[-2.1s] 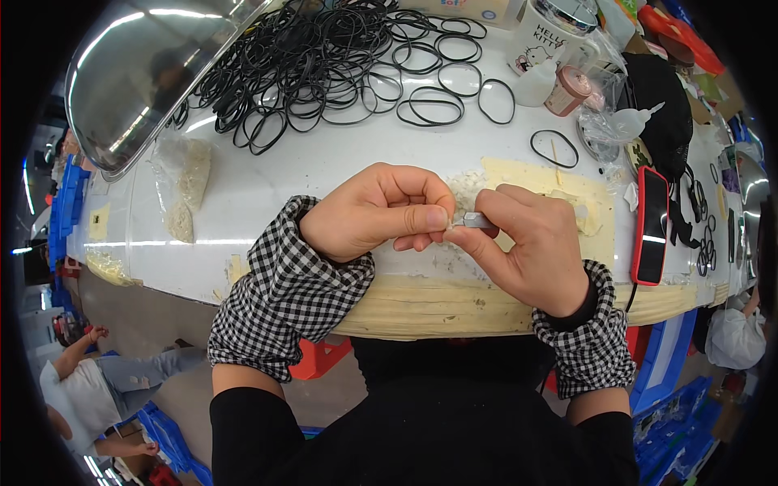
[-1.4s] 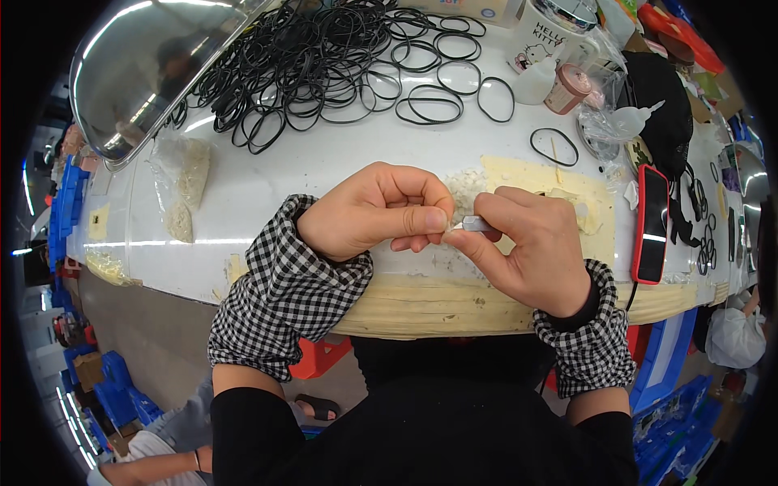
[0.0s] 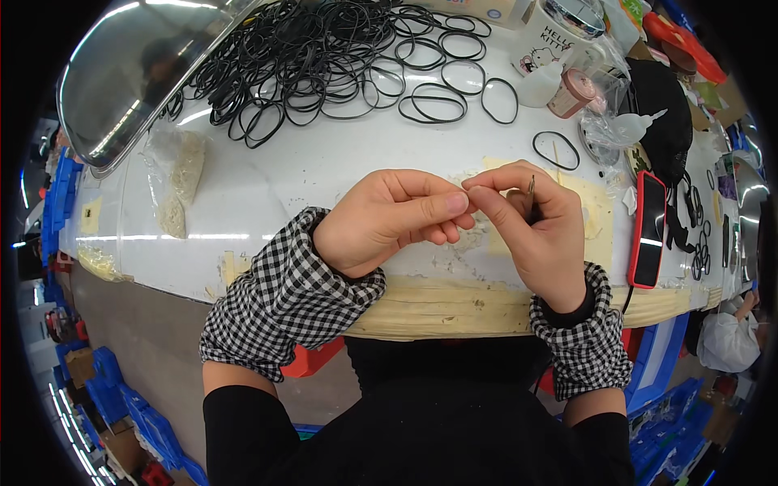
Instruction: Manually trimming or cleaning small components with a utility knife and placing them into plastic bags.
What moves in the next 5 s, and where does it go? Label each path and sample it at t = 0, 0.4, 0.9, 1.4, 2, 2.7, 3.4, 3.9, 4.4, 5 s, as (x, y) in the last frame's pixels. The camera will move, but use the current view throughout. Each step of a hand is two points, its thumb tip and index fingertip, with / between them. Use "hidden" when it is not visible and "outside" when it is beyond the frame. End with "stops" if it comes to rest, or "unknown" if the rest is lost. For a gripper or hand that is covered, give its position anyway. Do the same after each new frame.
metal utility knife blade: (532, 202) (529, 216) (532, 214) (487, 202) (510, 235) (521, 230) (486, 210) stops
tiny white plastic component: (468, 194) (466, 188) (458, 181) (458, 202) (466, 198) (465, 199) (459, 210) stops
left hand: (450, 196)/(468, 204) (444, 185)/(464, 188) (441, 174)/(453, 184) (443, 187)/(449, 199) (451, 188)/(456, 200) (446, 181)/(454, 197) (446, 190)/(455, 208) (448, 191)/(456, 210) unknown
right hand: (479, 199)/(474, 184) (484, 207)/(465, 179) (481, 204)/(468, 180) (456, 218)/(496, 214) (484, 209)/(482, 192) (477, 214)/(484, 196) (455, 221)/(496, 217) (455, 222)/(494, 217) (453, 223)/(498, 222) (454, 223)/(498, 225)

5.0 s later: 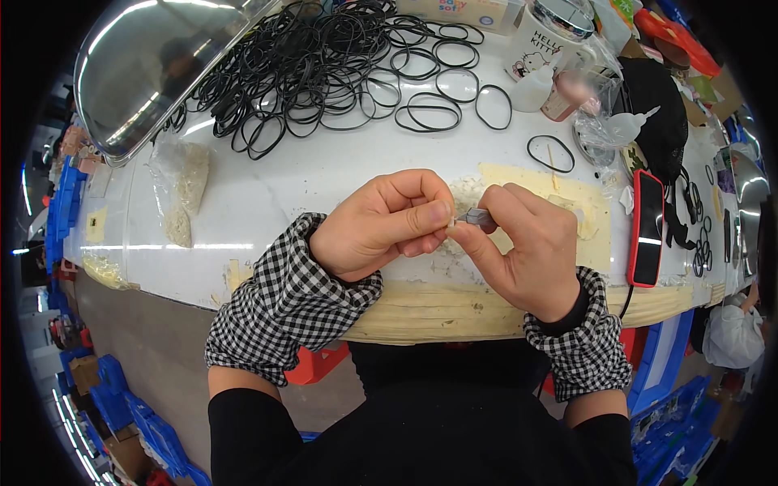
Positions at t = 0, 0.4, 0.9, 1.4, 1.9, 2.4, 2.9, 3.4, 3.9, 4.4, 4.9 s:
metal utility knife blade: (479, 217) (475, 228) (488, 206) (474, 216) (475, 216) (485, 210) (454, 224) (511, 225) (521, 224) (516, 228) (478, 208)
tiny white plastic component: (451, 221) (445, 197) (451, 197) (450, 218) (450, 219) (415, 156) hidden hidden hidden hidden hidden
tiny white plastic component: hidden hidden hidden hidden hidden hidden hidden (458, 193) (461, 197) (458, 196) (454, 209)
left hand: (443, 203)/(446, 220) (438, 189)/(433, 208) (439, 182)/(443, 202) (440, 197)/(444, 214) (440, 197)/(446, 215) (404, 148)/(408, 158) (398, 147)/(416, 153) (442, 185)/(465, 203) (445, 188)/(459, 203) (449, 183)/(470, 198) (439, 192)/(457, 215)
right hand: (448, 228)/(492, 228) (447, 244)/(491, 241) (451, 226)/(498, 224) (451, 230)/(491, 227) (449, 232)/(487, 224) (469, 216)/(486, 211) (465, 227)/(458, 211) (482, 206)/(467, 183) (474, 209)/(467, 184) (467, 213)/(469, 185) (448, 224)/(487, 216)

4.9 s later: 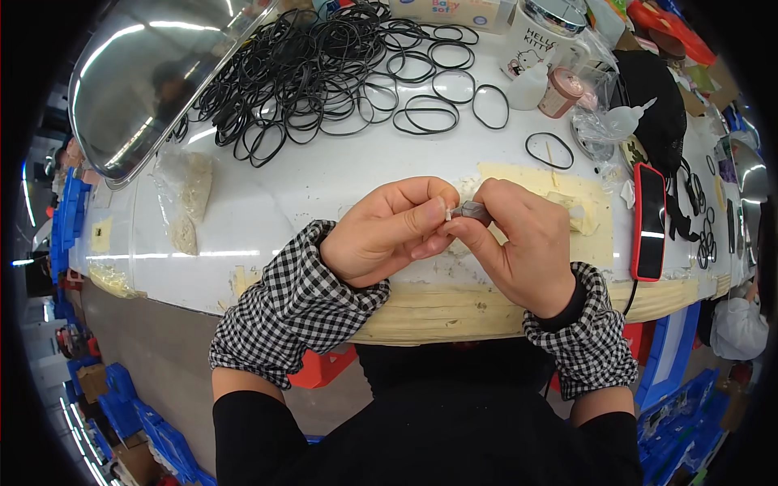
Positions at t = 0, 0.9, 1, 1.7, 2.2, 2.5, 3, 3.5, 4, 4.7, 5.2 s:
metal utility knife blade: (473, 211) (471, 224) (463, 243) (460, 228) (540, 208) (546, 203) (543, 201) (522, 217) (519, 230) (479, 209) (478, 214)
tiny white plastic component: (449, 214) (447, 210) (439, 188) (423, 179) (439, 198) (445, 201) (446, 203) hidden hidden hidden hidden
tiny white plastic component: hidden hidden hidden hidden (480, 196) (486, 196) (484, 196) (463, 204) (460, 203) (454, 208) (456, 214)
left hand: (433, 198)/(452, 219) (438, 194)/(442, 213) (430, 177)/(434, 194) (416, 175)/(419, 186) (429, 182)/(441, 186) (420, 163)/(445, 188) (418, 162)/(444, 191) (449, 208)/(459, 216) (440, 193)/(456, 210) (439, 194)/(455, 211) (441, 199)/(454, 216)
right hand: (444, 228)/(483, 218) (444, 240)/(481, 236) (438, 260)/(474, 246) (467, 237)/(465, 222) (491, 203)/(492, 201) (495, 196)/(495, 195) (491, 197)/(490, 193) (480, 212)/(475, 204) (477, 215)/(463, 190) (449, 223)/(487, 220) (450, 226)/(486, 224)

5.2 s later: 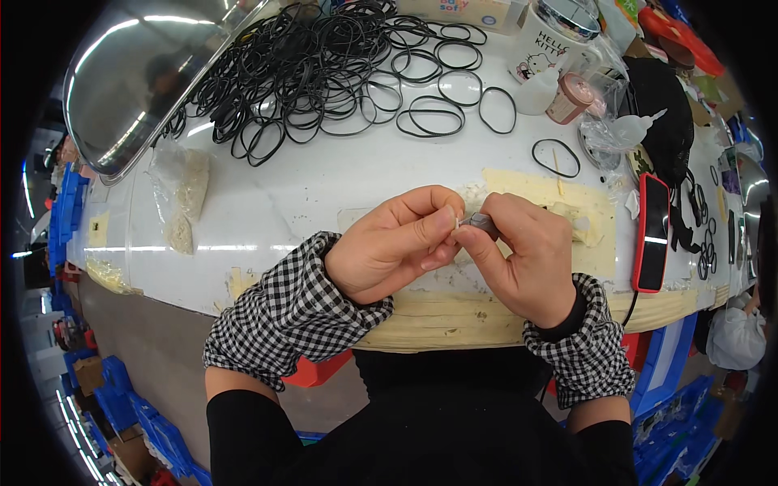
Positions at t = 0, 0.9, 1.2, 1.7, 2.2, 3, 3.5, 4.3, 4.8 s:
metal utility knife blade: (480, 222) (476, 237) (460, 241) (520, 218) (528, 217) (487, 215) (479, 226) stops
tiny white plastic component: (458, 224) (438, 192) (416, 176) hidden hidden hidden hidden hidden hidden
left hand: (443, 208)/(456, 226) (426, 185)/(436, 201) (405, 172)/(407, 184) (422, 185)/(433, 186) (446, 213)/(465, 219) (441, 202)/(456, 218) (445, 214)/(457, 227) (444, 217)/(458, 228) unknown
right hand: (451, 235)/(488, 233) (450, 252)/(479, 246) (462, 248)/(466, 234) (470, 220)/(469, 213) (471, 218)/(471, 207) (453, 236)/(490, 228) (452, 242)/(488, 237) stops

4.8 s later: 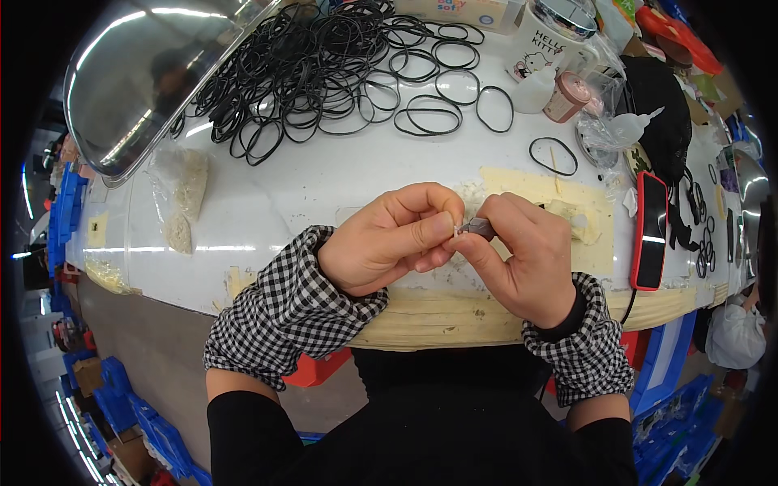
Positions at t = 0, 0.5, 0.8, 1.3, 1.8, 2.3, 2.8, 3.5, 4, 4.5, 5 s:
metal utility knife blade: (479, 226) (479, 234) (462, 234) (479, 224) (520, 204) (528, 207) (533, 209) (508, 209) (480, 225) (476, 232) (476, 236)
tiny white plastic component: (451, 218) (447, 208) (429, 181) hidden hidden hidden hidden hidden hidden hidden hidden
tiny white plastic component: hidden hidden hidden hidden (464, 209) (459, 208) (462, 205) (454, 204) (453, 231) (451, 238) (451, 240)
right hand: (449, 242)/(484, 234) (448, 253)/(482, 247) (458, 244)/(472, 231) (467, 230)/(470, 218) (473, 210)/(466, 204) (474, 212)/(469, 191) (479, 209)/(483, 174) (468, 215)/(479, 188) (451, 244)/(486, 240) (449, 250)/(482, 244) (449, 254)/(484, 251)

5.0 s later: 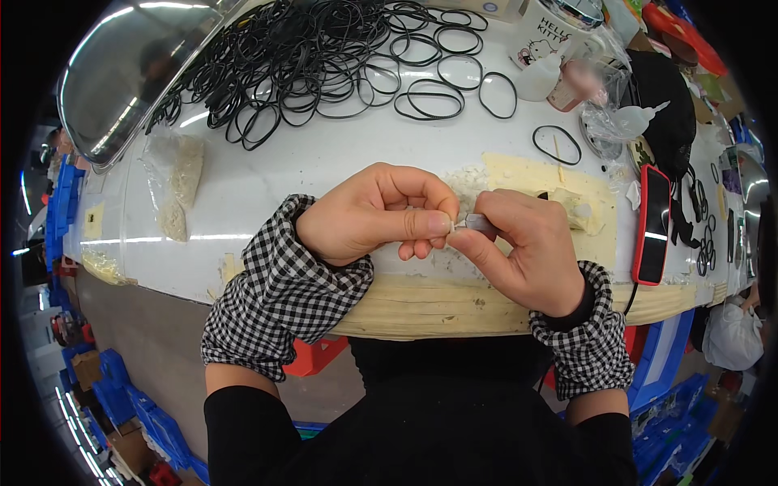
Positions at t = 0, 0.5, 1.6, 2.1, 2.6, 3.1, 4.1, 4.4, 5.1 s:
metal utility knife blade: (478, 222) (488, 211) (493, 226) (487, 222) (500, 206) (500, 227) (480, 204) (478, 208) (481, 214)
tiny white plastic component: (452, 226) (455, 209) hidden hidden hidden hidden hidden hidden hidden
tiny white plastic component: hidden hidden hidden hidden (460, 181) (461, 183) (457, 205) stops
left hand: (448, 219)/(452, 223) (443, 206)/(444, 212) (437, 179)/(448, 183) (442, 181)/(445, 182) (442, 172)/(460, 186) (437, 176)/(461, 191) (445, 191)/(464, 207) (443, 193)/(462, 213) (447, 195)/(463, 218)
right hand: (450, 240)/(486, 238) (461, 231)/(492, 232) (475, 220)/(461, 192) (467, 212)/(465, 197) (478, 196)/(473, 179) (479, 199)/(465, 168) (446, 219)/(487, 222) (446, 222)/(484, 224) (449, 226)/(476, 226)

